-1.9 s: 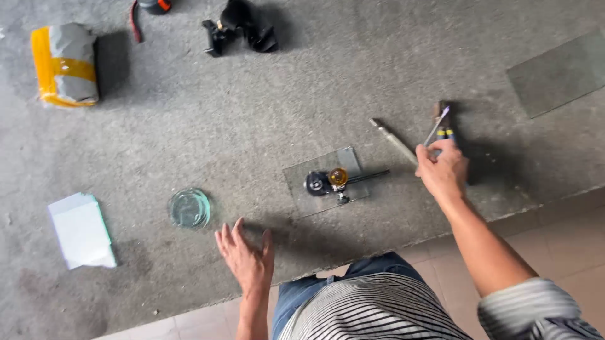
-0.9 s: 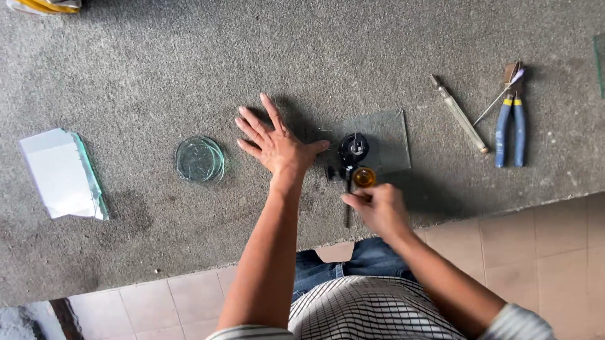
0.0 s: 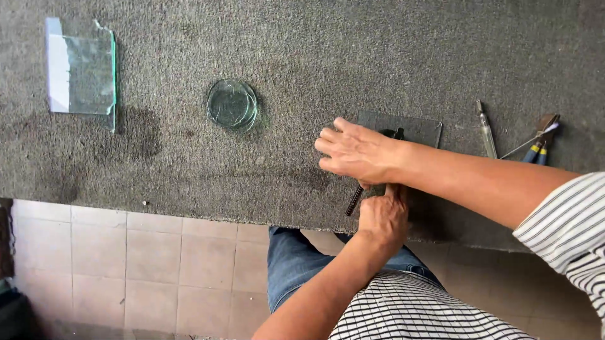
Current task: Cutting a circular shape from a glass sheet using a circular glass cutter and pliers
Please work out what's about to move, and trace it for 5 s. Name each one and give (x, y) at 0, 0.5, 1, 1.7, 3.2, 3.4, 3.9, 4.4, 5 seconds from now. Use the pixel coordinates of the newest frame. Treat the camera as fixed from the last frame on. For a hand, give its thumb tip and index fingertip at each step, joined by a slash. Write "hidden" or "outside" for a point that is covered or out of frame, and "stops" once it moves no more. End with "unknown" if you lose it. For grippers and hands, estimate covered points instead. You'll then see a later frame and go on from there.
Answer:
black circular glass cutter with amber knob: (380, 151) (375, 142) (396, 130) (408, 152) hidden (411, 163) (347, 127) (322, 58) (326, 57)
pen-style glass cutter: (487, 134) (487, 134) (487, 134) (487, 134) (487, 134) (493, 133) (483, 150) (400, 185) (440, 181)
small clear rectangular glass sheet: (398, 142) (398, 142) (398, 142) (398, 142) (398, 142) (398, 142) (398, 142) (398, 142) (396, 154)
left hand: (406, 211)/(395, 205) (414, 222)/(401, 178) (401, 214)/(397, 173) (371, 194)/(372, 164) (383, 161)/(388, 144) (389, 184)/(387, 155) (341, 153)/(336, 149) (316, 91)/(298, 63) (353, 160)/(342, 149)
right hand: (343, 168)/(337, 164) (345, 138)/(345, 93) (406, 106)/(438, 69) (428, 151)/(464, 143) (384, 152)/(396, 153) (492, 118)/(494, 120) (468, 152)/(459, 153) (403, 204)/(404, 197) (434, 199)/(438, 199)

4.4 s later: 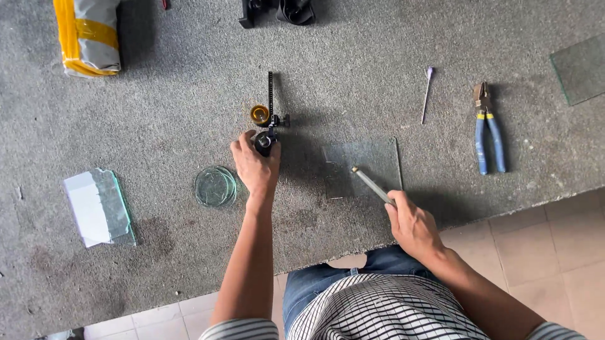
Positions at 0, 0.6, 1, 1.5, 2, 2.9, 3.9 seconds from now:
pen-style glass cutter: (381, 193) (409, 178) (454, 190) (430, 198) (413, 199) (422, 183) (409, 172)
left hand: (276, 147)/(252, 133) (329, 189)/(318, 183) (354, 185)/(338, 181) (314, 201)/(295, 187) stops
right hand: (389, 209)/(388, 202) (408, 196)/(414, 194) (423, 190)/(420, 186) (409, 189)/(402, 187) (395, 187)/(397, 191) (401, 170)/(405, 179) (393, 159)/(396, 167)

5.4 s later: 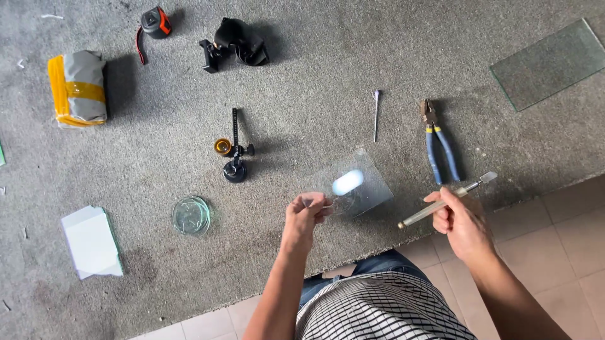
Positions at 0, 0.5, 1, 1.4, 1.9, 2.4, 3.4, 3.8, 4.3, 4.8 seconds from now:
pen-style glass cutter: (447, 200) (377, 198) (364, 200) (359, 188) (349, 179) (357, 178) (353, 182) (377, 170) (357, 232) (333, 236)
small clear rectangular glass sheet: (348, 187) (319, 199) (307, 203) (307, 206) (309, 209) (308, 207) (311, 211) (275, 209) stops
left hand: (322, 196)/(321, 197) (288, 210)/(287, 214) (277, 218)/(277, 222) (277, 221)/(277, 225) (284, 222)/(284, 225) (280, 222)/(281, 224) (289, 222)/(289, 225) (271, 223)/(270, 222) (277, 250)/(277, 265) (242, 246)/(221, 240)
right hand: (444, 188)/(426, 196) (385, 183)/(368, 195) (370, 184)/(355, 197) (364, 175)/(349, 185) (358, 163)/(342, 176) (366, 162)/(351, 173) (363, 166)/(348, 176) (373, 166)/(372, 165) (341, 213)/(336, 205) (316, 241)/(315, 234)

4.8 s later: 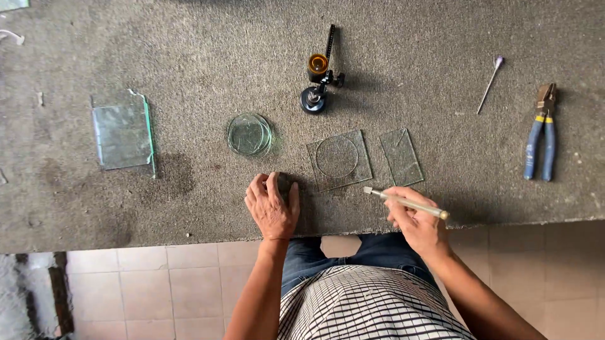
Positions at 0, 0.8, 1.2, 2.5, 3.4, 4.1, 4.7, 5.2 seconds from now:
pen-style glass cutter: (406, 202) (379, 200) (376, 201) (452, 318) (473, 325) (482, 315) (482, 311) (457, 313)
small clear rectangular glass sheet: (339, 160) (339, 160) (339, 160) (355, 236) (410, 286) (420, 268) (402, 248) (277, 180)
left hand: (295, 186)/(276, 173) (294, 187)/(275, 174) (295, 187)/(276, 174) (350, 233)/(351, 229) (409, 283)/(403, 280) (415, 273)/(408, 268) (399, 258)/(392, 251) (275, 180)/(272, 175)
right hand: (386, 202)/(384, 195) (364, 187)/(366, 189) (363, 185)/(367, 193) (457, 308)/(432, 303) (483, 320)/(465, 309) (497, 310)/(479, 302) (500, 310)/(481, 301) (450, 280)/(447, 290)

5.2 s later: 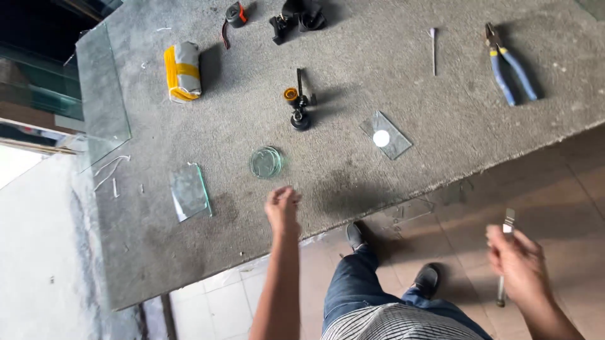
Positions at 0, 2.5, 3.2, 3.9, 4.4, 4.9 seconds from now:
black circular glass cutter with amber knob: (298, 102) (298, 102) (298, 102) (304, 98) (361, 99) (381, 123)
pen-style glass cutter: (505, 257) (517, 79) (487, 15) stops
clear glass sheet with a curved edge: (191, 194) (228, 202) (368, 129) (355, 131) stops
left hand: (291, 190)/(289, 186) (232, 218)/(238, 214) (364, 160)/(370, 166) unknown
right hand: (489, 230)/(491, 241) (516, 97)/(513, 93) (446, 36)/(439, 33) (306, 82)/(302, 84) (371, 85)/(376, 73) (396, 112)/(411, 90)

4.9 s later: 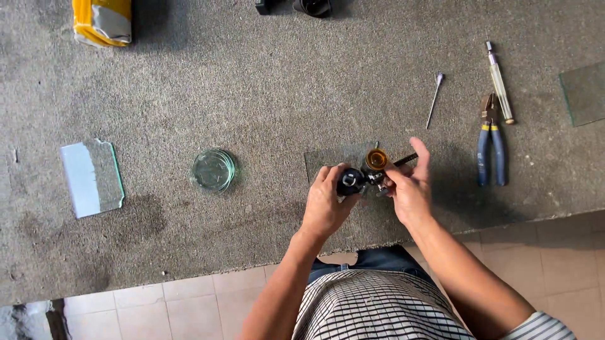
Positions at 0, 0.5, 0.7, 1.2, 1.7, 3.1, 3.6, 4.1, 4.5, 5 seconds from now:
black circular glass cutter with amber knob: (371, 174) (361, 172) (360, 174) (361, 171) (360, 172) (347, 171) (362, 175) (360, 168) stops
cotton swab with purple tip: (434, 100) (434, 100) (434, 100) (434, 100) (434, 100) (434, 100) (434, 100) (424, 95) (397, 188) (367, 199)
left hand: (358, 199)/(348, 167) (349, 189)/(333, 160) (346, 192)/(329, 156) (344, 196)/(333, 157) (344, 186)/(339, 167) (343, 188)/(336, 162) (347, 186)/(338, 165) (270, 261)/(242, 250) (272, 244)/(245, 232) (266, 224)/(244, 204)
right hand: (387, 162)/(409, 142) (402, 165)/(404, 165) (400, 165)/(402, 166) (397, 158)/(399, 158) (405, 163)/(418, 152) (334, 169)/(345, 170) (340, 158)/(352, 160) (427, 115)/(429, 119) (421, 214)/(411, 207) (377, 221)/(377, 222)

